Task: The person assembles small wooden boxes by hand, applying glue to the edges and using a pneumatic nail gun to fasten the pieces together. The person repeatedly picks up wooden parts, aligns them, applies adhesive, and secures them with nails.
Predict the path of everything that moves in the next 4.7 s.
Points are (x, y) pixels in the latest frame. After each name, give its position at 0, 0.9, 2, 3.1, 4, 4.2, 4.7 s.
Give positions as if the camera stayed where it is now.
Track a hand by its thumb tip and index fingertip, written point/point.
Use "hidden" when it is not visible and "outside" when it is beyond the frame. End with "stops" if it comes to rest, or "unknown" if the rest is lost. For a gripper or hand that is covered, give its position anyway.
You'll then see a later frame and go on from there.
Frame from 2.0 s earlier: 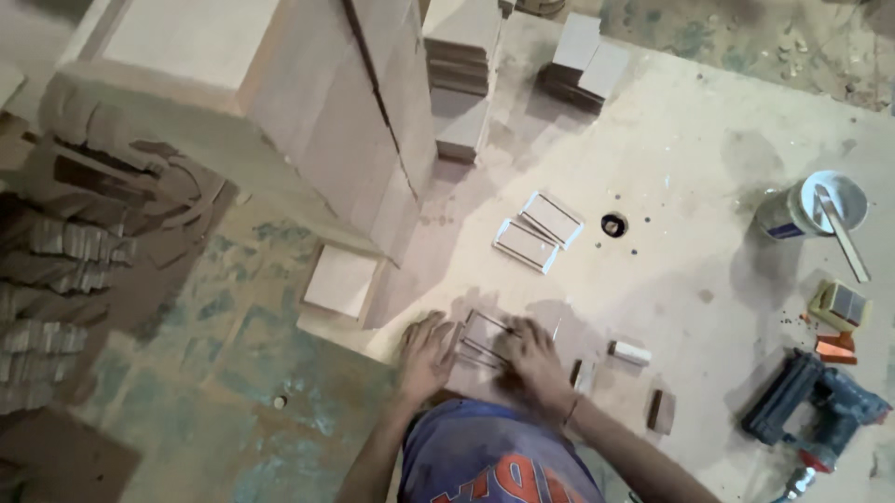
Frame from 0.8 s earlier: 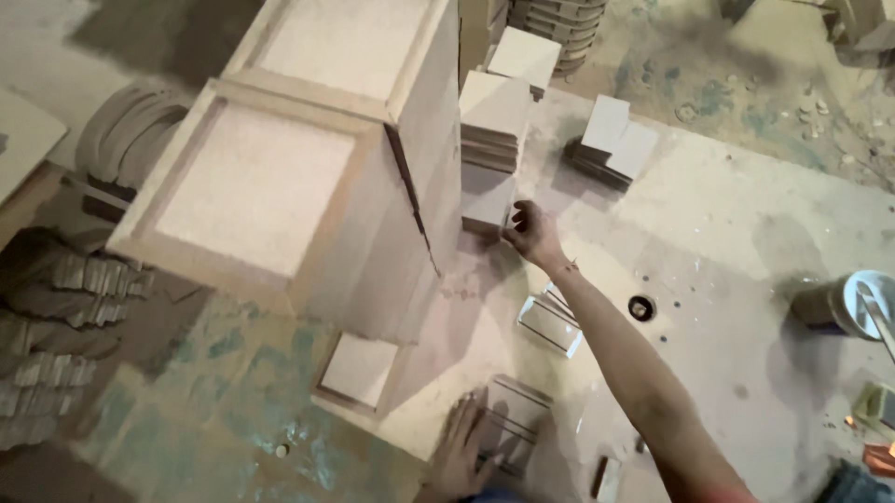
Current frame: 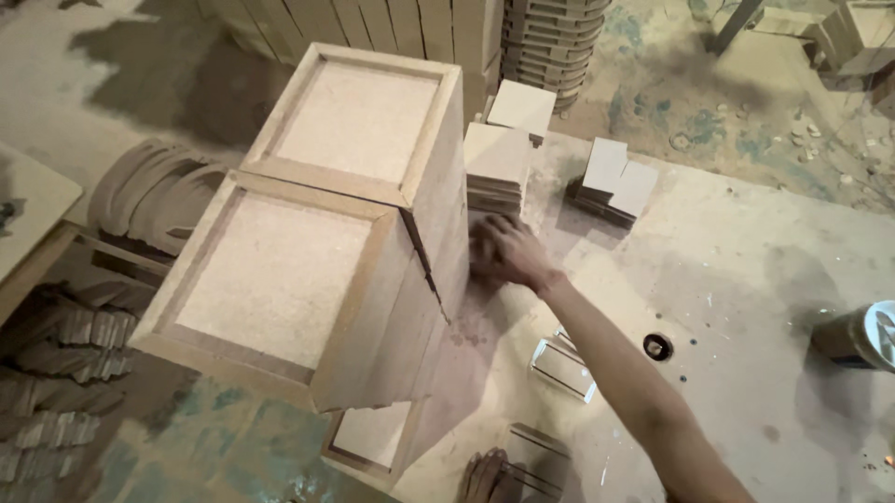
thin square wooden panel: (487, 251) (505, 247) (582, 430) (540, 461) stops
thin square wooden panel: hidden (500, 252) (448, 465) outside (546, 454) (541, 458) (533, 477)
left hand: (528, 462)/(507, 448) (528, 448)/(511, 463) (450, 435)/(466, 428) (510, 463)/(513, 423) (501, 477)/(508, 443) (502, 476)/(505, 447) (508, 485)/(502, 452)
right hand: (484, 254)/(474, 219) (506, 250)/(518, 253) (626, 460)/(610, 420) (581, 480)/(557, 431) (580, 487)/(577, 471) (573, 488)/(570, 476) outside/(559, 494)

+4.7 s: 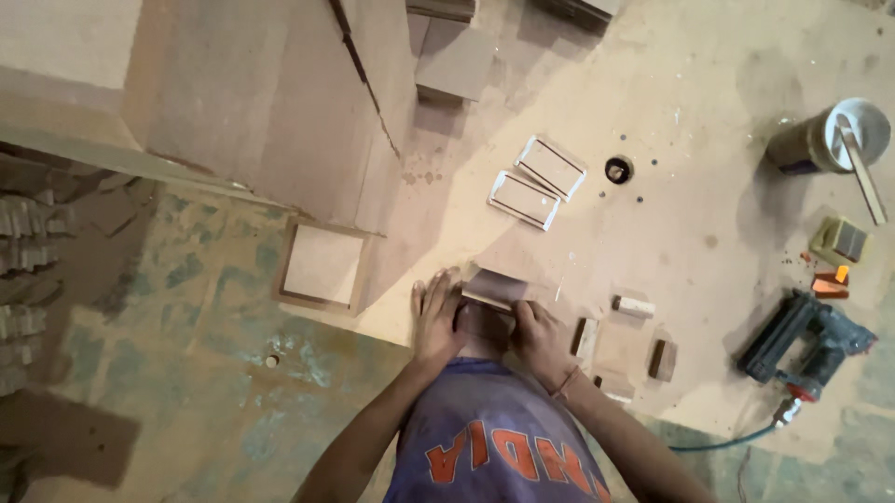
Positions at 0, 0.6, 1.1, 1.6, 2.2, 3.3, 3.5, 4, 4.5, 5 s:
grooved side piece with glued ends: (523, 200) (523, 200) (509, 199) (583, 240) (431, 305) (446, 267) (449, 271) (462, 286) (464, 281) (468, 273)
grooved side piece with glued ends: (551, 166) (551, 166) (521, 168) (593, 236) (626, 338) (551, 299) (551, 300) (545, 301) (538, 296) (540, 289)
grooved rectangular wooden piece: (489, 305) (489, 305) (489, 305) (489, 305) (489, 305) (489, 305) (489, 305) (489, 305) (489, 305) (494, 283)
thin square wooden panel: (496, 284) (496, 284) (496, 284) (496, 284) (496, 284) (496, 284) (496, 284) (496, 284) (505, 270) (507, 267)
left hand: (467, 310)/(460, 282) (464, 310)/(456, 276) (462, 306)/(457, 283) (521, 312)/(515, 275) (464, 325)/(468, 300) (458, 289)/(459, 240) (455, 296)/(462, 243) (456, 297)/(469, 252) (462, 296)/(466, 246) (466, 290)/(468, 242)
right hand: (521, 324)/(514, 310) (541, 266)/(548, 252) (507, 226)/(524, 145) (578, 285)/(601, 204) (644, 347)/(619, 297) (538, 316)/(558, 275) (539, 315)/(560, 273) (538, 315)/(546, 270) (525, 316)/(538, 266) (521, 305)/(541, 263)

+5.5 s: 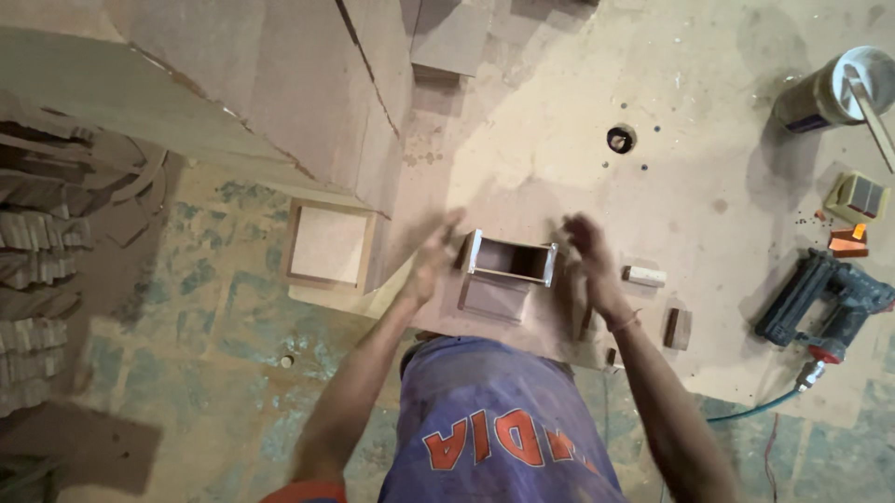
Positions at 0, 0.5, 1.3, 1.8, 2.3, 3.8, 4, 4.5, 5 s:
grooved side piece with glued ends: (473, 253) (477, 252) (480, 247) (480, 247) (483, 248) hidden hidden (471, 309) (469, 315)
grooved side piece with glued ends: (548, 264) (553, 256) (556, 255) (556, 255) hidden hidden hidden (541, 316) (539, 323)
grooved rectangular wooden piece: (501, 260) (507, 254) (510, 253) (510, 253) hidden hidden hidden (510, 277) (508, 283)
grooved rectangular wooden piece: (495, 299) (495, 299) (495, 299) (543, 322) (516, 251) (519, 260) (517, 254) (502, 349) (500, 355)
thin square wooden panel: (512, 243) (516, 238) (519, 236) (519, 236) hidden hidden hidden (507, 312) (505, 318)
left hand: (454, 251)/(462, 200) (463, 229)/(488, 215) (481, 276)/(470, 261) (529, 350)/(524, 286) (499, 278)/(487, 206) (488, 255)/(483, 234) (486, 258)/(473, 225) (466, 356)/(471, 263) (460, 352)/(471, 271)
right hand: (568, 264)/(571, 207) (598, 222)/(558, 206) (605, 275)/(595, 255) (547, 356)/(565, 293) (532, 282)/(515, 248) (554, 257)/(557, 244) (553, 253)/(555, 234) (535, 360)/(549, 272) (533, 357)/(537, 278)

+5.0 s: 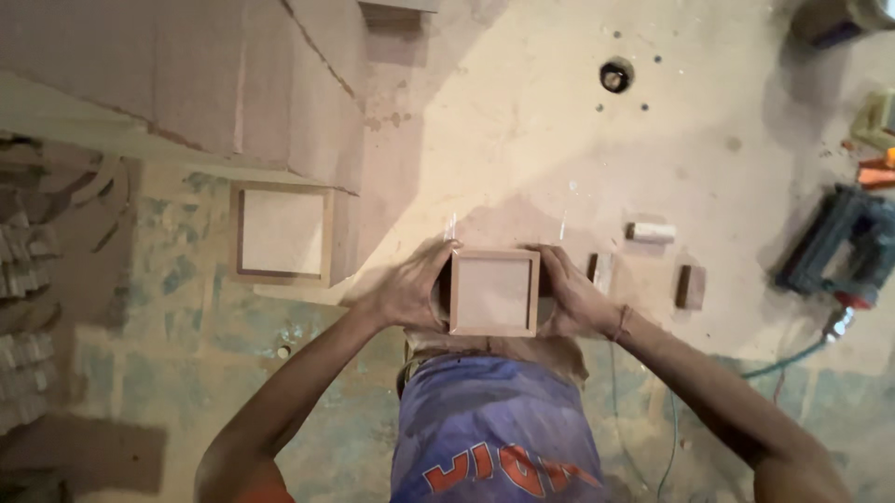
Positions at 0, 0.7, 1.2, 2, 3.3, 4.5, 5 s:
pneumatic nail gun: (842, 243) (842, 243) (842, 243) (844, 255) (735, 312) (742, 317) (748, 324)
grooved side piece with glued ends: (454, 292) (592, 292) (592, 297) hidden hidden hidden hidden
grooved side piece with glued ends: (533, 293) (679, 304) (674, 303) hidden hidden hidden hidden
grooved rectangular wooden piece: (495, 253) (639, 257) (630, 262) hidden hidden hidden hidden
grooved rectangular wooden piece: (492, 333) (632, 340) (629, 340) hidden hidden hidden hidden
thin square wooden panel: (494, 292) (643, 298) (643, 297) (660, 286) stops
left hand: (450, 333)/(453, 243) (578, 337)/(614, 259) (576, 335)/(594, 266) (683, 295)/(654, 251) (677, 297)/(657, 267) (657, 309)/(642, 274) (655, 308)/(643, 271)
right hand: (529, 332)/(527, 244) (664, 346)/(697, 249) (668, 342)/(686, 254) (815, 291)/(865, 288) (722, 346)/(702, 332) (725, 358)/(706, 339) (733, 366)/(709, 347)

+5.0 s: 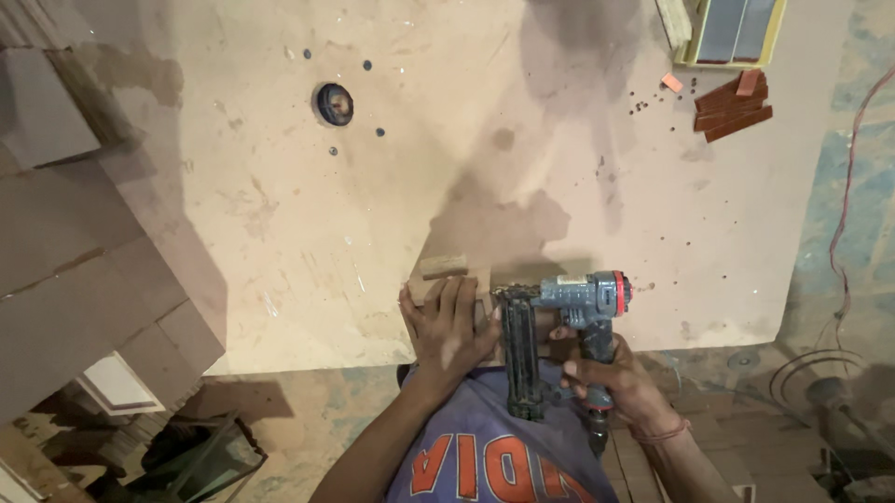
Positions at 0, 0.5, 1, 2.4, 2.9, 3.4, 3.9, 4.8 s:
pneumatic nail gun: (562, 335) (561, 337) (567, 325) (532, 213) (539, 217) (536, 216) (517, 214) (441, 223)
left hand: (493, 314)/(469, 281) (494, 310)/(469, 278) (497, 307)/(469, 274) (537, 341)/(497, 288) (535, 339)/(495, 286) (535, 335)/(494, 284) (456, 307)/(431, 285) (463, 312)/(440, 289)
right hand: (568, 366)/(559, 338) (565, 366)/(555, 336) (574, 353)/(563, 330) (588, 218)/(563, 214) (602, 228)/(574, 223) (602, 225)/(573, 220) (577, 217)/(553, 206) (497, 218)/(503, 212)

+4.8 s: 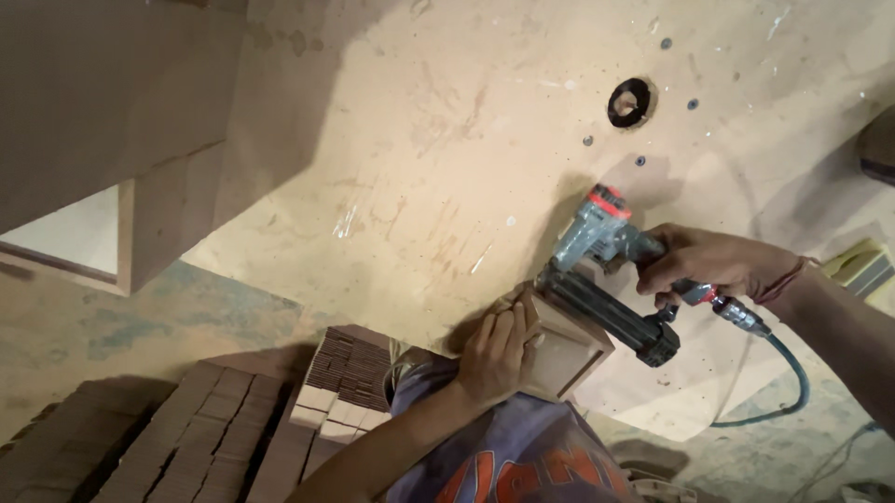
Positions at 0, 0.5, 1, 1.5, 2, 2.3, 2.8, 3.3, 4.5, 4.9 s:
pneumatic nail gun: (615, 272) (611, 280) (612, 280) (622, 288) (627, 298) (627, 297) (625, 293) (525, 320) (459, 309) (463, 316)
left hand: (538, 339)/(519, 304) (536, 337)/(520, 303) (537, 339)/(520, 304) (539, 336)/(518, 302) (540, 334)/(519, 300) (540, 334)/(518, 298) (537, 330)/(517, 296) (458, 298)/(446, 229) (426, 260)/(462, 253) (426, 264)/(463, 264)
right hand: (638, 289)/(629, 281) (637, 296)/(615, 287) (634, 297)/(630, 292) (648, 310)/(625, 298) (656, 326)/(622, 307) (658, 326)/(623, 307) (662, 322)/(632, 300) (485, 367)/(552, 300) (404, 320)/(473, 309) (400, 333)/(478, 321)

